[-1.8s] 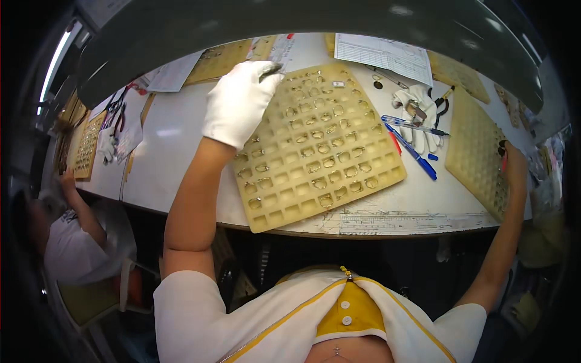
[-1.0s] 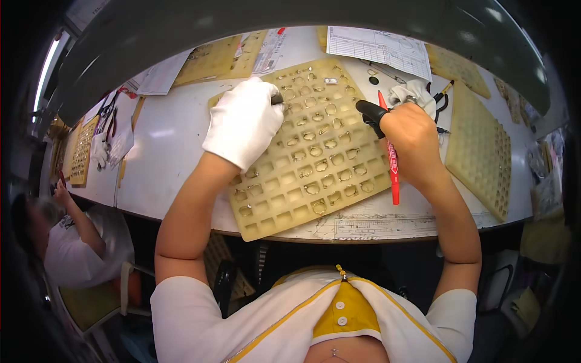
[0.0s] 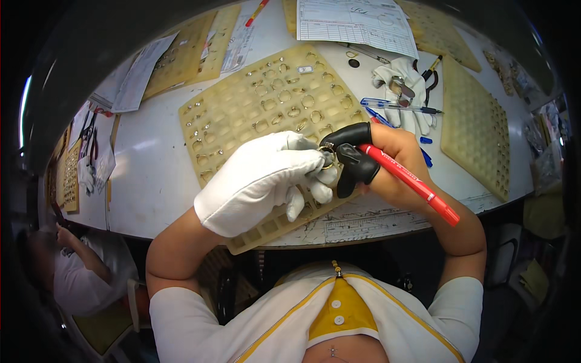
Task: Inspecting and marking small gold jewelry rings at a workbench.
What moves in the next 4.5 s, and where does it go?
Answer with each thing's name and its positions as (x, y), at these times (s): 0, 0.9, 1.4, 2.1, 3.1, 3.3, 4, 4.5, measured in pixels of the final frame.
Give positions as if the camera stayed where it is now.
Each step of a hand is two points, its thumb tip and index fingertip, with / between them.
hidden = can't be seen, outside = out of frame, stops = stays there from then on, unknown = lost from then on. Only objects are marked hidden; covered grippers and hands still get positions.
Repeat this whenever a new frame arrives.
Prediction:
red marker pen: (404, 176) (405, 175) (408, 170) (409, 163) (405, 168) (408, 174) (400, 185) (398, 185)
left hand: (316, 152)/(325, 164) (308, 147)/(324, 171) (332, 156)/(328, 162) (321, 173)/(322, 151) (323, 161)/(328, 172) stops
right hand: (349, 166)/(330, 151) (344, 156)/(328, 145) (351, 164)/(334, 153) (350, 165)/(334, 160) (349, 156)/(356, 127) (346, 173)/(352, 150) (350, 171)/(347, 151) (350, 173)/(345, 153)

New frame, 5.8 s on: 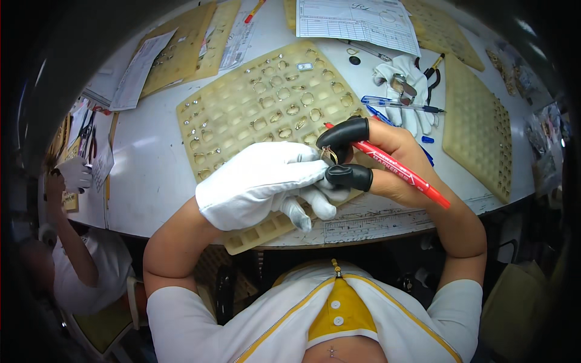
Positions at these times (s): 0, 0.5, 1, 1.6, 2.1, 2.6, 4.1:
red marker pen: (390, 163) (385, 171) (383, 172) (387, 184) (390, 170) (313, 193) (378, 160)
gold ring with stone: (330, 156) (333, 148) (331, 151) (323, 153) (326, 143) (254, 182) (320, 129)
left hand: (323, 162)/(333, 178) (319, 156)/(333, 159) (315, 151)/(334, 155) (318, 152)/(333, 163) (314, 157)/(317, 141) (200, 64)/(199, 46) (315, 154)/(310, 131)
right hand: (338, 178)/(326, 144) (343, 169)/(341, 135) (342, 170)/(340, 140) (349, 171)/(341, 156) (352, 155)/(345, 140) (292, 182)/(288, 172) (351, 134)/(342, 119)

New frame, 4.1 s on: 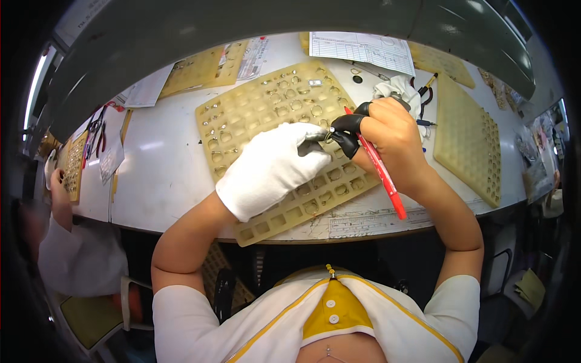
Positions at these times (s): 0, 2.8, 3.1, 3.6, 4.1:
red marker pen: (377, 163) (391, 183) (387, 186) (385, 190) (396, 177)
gold ring with stone: (329, 136) (334, 154) (330, 156) (330, 159) (331, 166)
left hand: (323, 156)/(319, 138) (329, 151)/(338, 165) (327, 152)/(336, 165) (329, 154)/(337, 168) (331, 162)/(337, 173)
right hand: (354, 141)/(347, 127) (344, 173)/(342, 151) (348, 173)/(345, 158) (343, 178)/(344, 162) (355, 163)/(352, 149)

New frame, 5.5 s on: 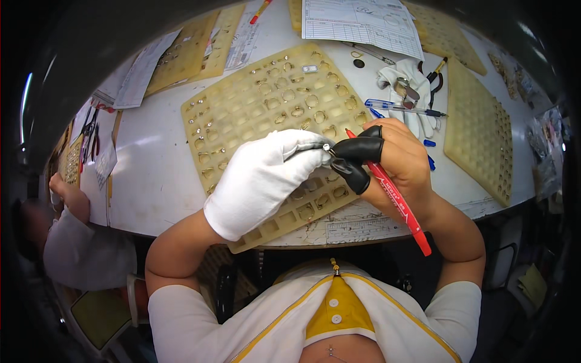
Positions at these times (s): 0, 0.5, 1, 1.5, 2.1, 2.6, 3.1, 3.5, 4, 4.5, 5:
red marker pen: (390, 191) (389, 194) (390, 191) (384, 186) (365, 191) (475, 147) (498, 151) (475, 131) (299, 162) (353, 170) (384, 176)
gold ring with stone: hidden hidden hidden hidden hidden hidden hidden hidden hidden (312, 135) (326, 154)
left hand: (318, 169)/(325, 151) (323, 160)/(331, 168) (318, 160)/(316, 167) (307, 160)/(321, 142) (304, 159)/(321, 143) (292, 138)/(299, 116) (250, 85)/(246, 69) (224, 86)/(241, 73) (240, 80)/(243, 66) (298, 149)/(298, 130) (319, 157)/(321, 166)
right hand: (353, 169)/(349, 154) (357, 177)/(343, 162) (351, 176)/(343, 161) (358, 163)/(357, 151) (351, 177)/(351, 160) (475, 126)/(480, 124) (503, 148)/(501, 144) (472, 115)/(475, 110) (304, 146)/(301, 142) (357, 159)/(356, 158) (355, 169)/(349, 142)

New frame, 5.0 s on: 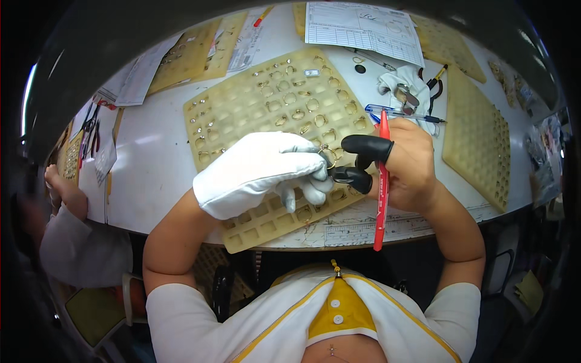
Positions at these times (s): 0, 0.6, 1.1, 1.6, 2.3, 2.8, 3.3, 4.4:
red marker pen: (383, 180) (381, 186) (383, 190) (384, 190) (390, 192) (386, 204) (406, 176) (382, 191)
left hand: (320, 159)/(322, 169) (322, 161)/(327, 172) (322, 164)/(328, 179) (322, 169)/(328, 175) (337, 171)/(329, 167) (322, 162)/(328, 160) (329, 172)/(336, 166) (339, 179)/(322, 162)
right hand: (355, 172)/(350, 146) (362, 185)/(336, 147) (347, 186)/(338, 152) (353, 186)/(336, 152) (361, 186)/(341, 163) (352, 197)/(338, 177) (345, 168)/(342, 172) (354, 178)/(335, 150)

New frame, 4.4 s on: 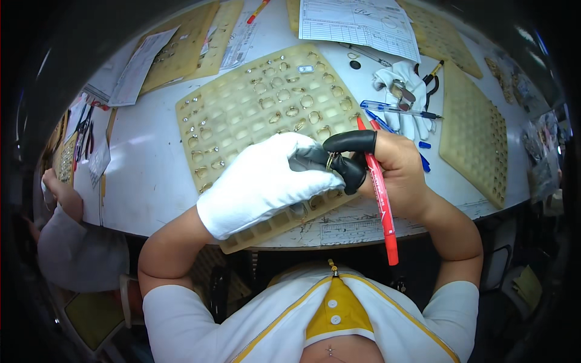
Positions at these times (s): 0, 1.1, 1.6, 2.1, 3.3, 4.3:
red marker pen: (379, 189) (382, 186) (391, 183) (390, 183) (380, 188) (376, 181)
gold ring with stone: (330, 161) (324, 161) (322, 160) (323, 160) (333, 150) (334, 149)
left hand: (336, 177)/(317, 159) (329, 177)/(318, 179) (329, 180)/(313, 179) (337, 182)/(313, 174) (309, 161)/(315, 142) (307, 161)/(320, 141)
right hand: (351, 176)/(331, 147) (355, 179)/(330, 148) (340, 170)/(326, 158) (344, 176)/(327, 161) (352, 166)/(343, 143) (352, 166)/(337, 143)

